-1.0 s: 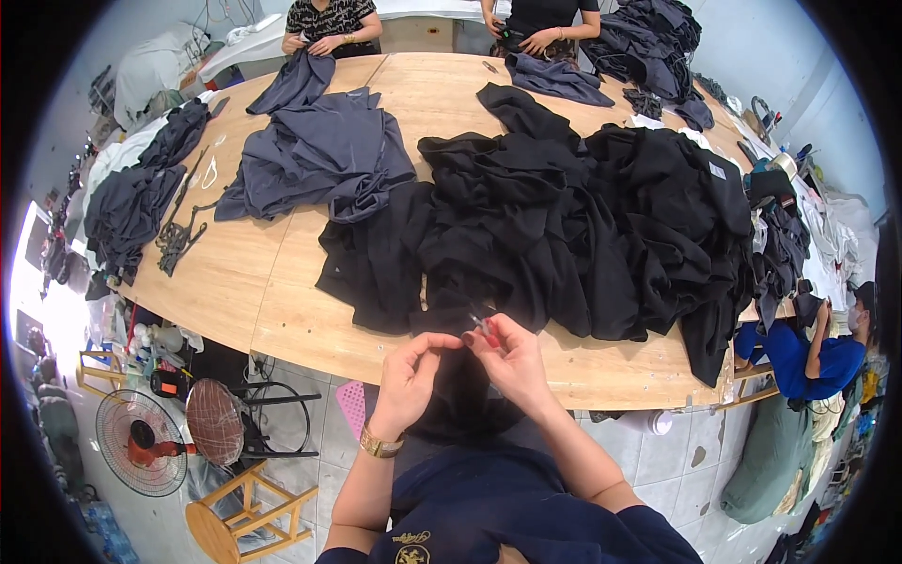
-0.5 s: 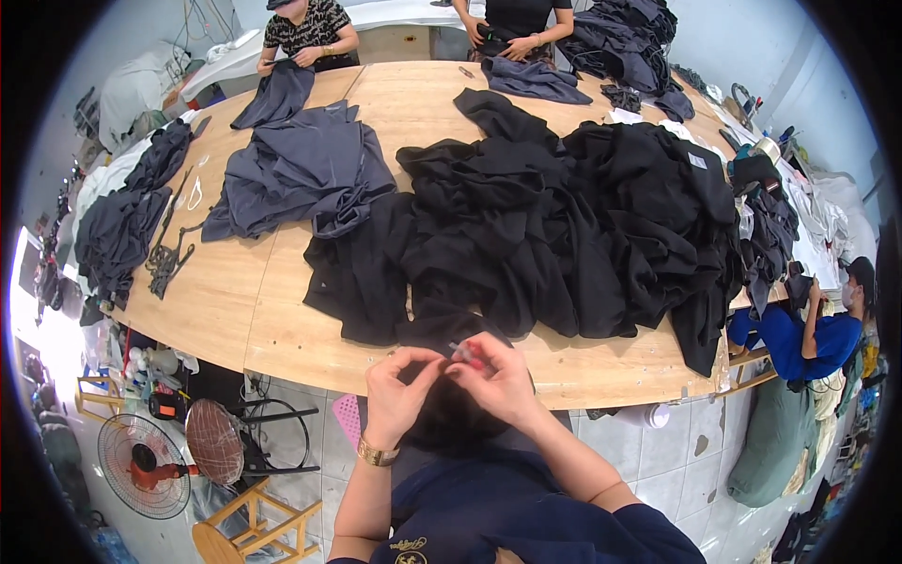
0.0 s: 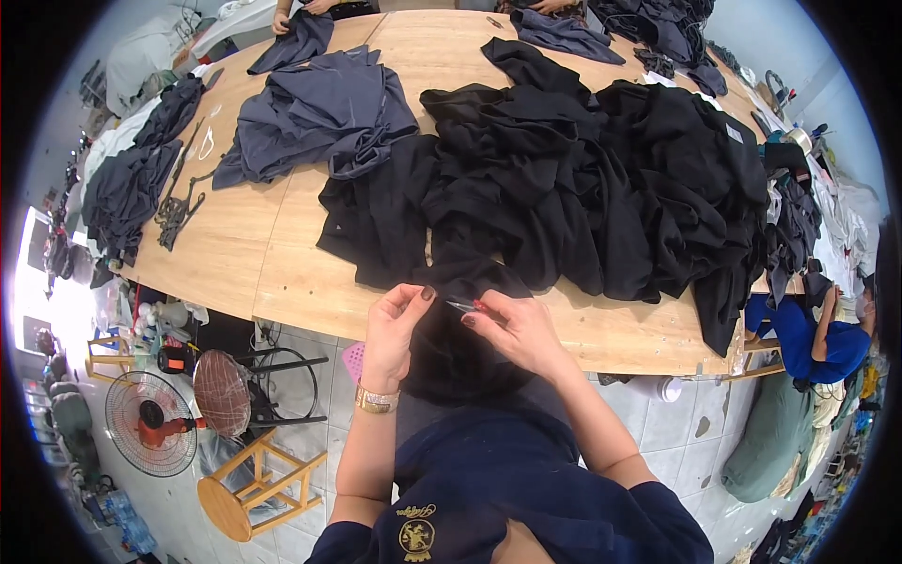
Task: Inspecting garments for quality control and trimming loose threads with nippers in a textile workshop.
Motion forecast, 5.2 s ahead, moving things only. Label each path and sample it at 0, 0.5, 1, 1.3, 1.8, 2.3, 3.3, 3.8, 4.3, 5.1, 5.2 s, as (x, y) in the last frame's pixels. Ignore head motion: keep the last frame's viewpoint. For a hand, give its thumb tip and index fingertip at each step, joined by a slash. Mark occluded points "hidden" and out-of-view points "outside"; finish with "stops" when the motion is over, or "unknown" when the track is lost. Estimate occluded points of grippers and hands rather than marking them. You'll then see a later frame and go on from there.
red thread nippers: (474, 307) (473, 305) (484, 297) (493, 272) (495, 261) (498, 259) (477, 308) (473, 306) (480, 308) stops
left hand: (430, 294)/(429, 293) (430, 295)/(431, 291) (433, 291)/(436, 288) (420, 284)/(427, 289) (461, 325)/(457, 313) (441, 307)/(454, 308) (428, 298)/(442, 295) (430, 298)/(447, 298) (429, 296)/(446, 304) stops
right hand: (468, 317)/(491, 317) (464, 318)/(493, 316) (477, 307)/(504, 306) (482, 286)/(485, 281) (472, 275)/(479, 286) (472, 274)/(478, 282) (473, 322)/(499, 308) stops

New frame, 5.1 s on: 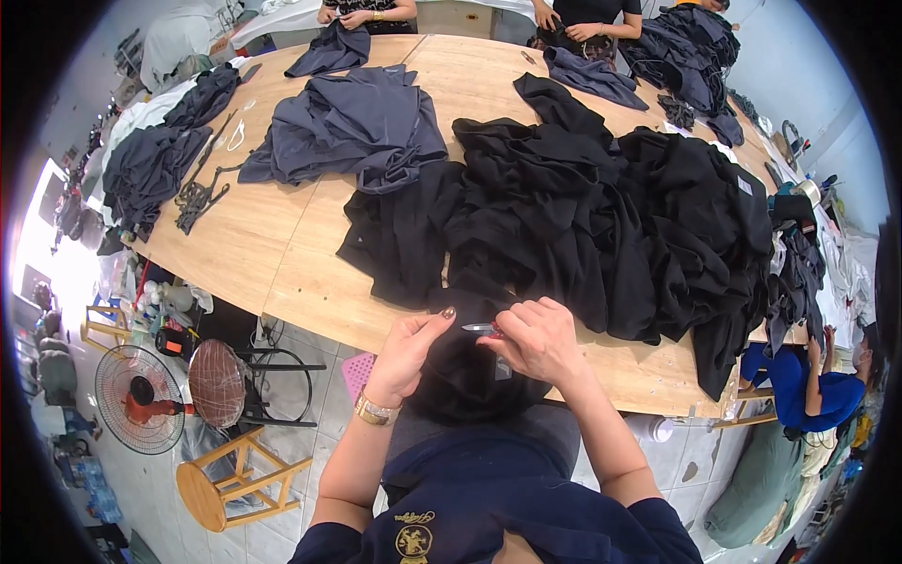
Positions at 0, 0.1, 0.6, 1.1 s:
red thread nippers: (490, 329) (492, 329) (518, 315) (558, 309)
left hand: (449, 316)/(461, 325) (448, 316)/(460, 327) (450, 321)/(459, 331) (355, 309)/(352, 306)
right hand: (482, 343)/(509, 331) (483, 343)/(510, 331) (503, 322)/(527, 317) (531, 320)/(557, 321)

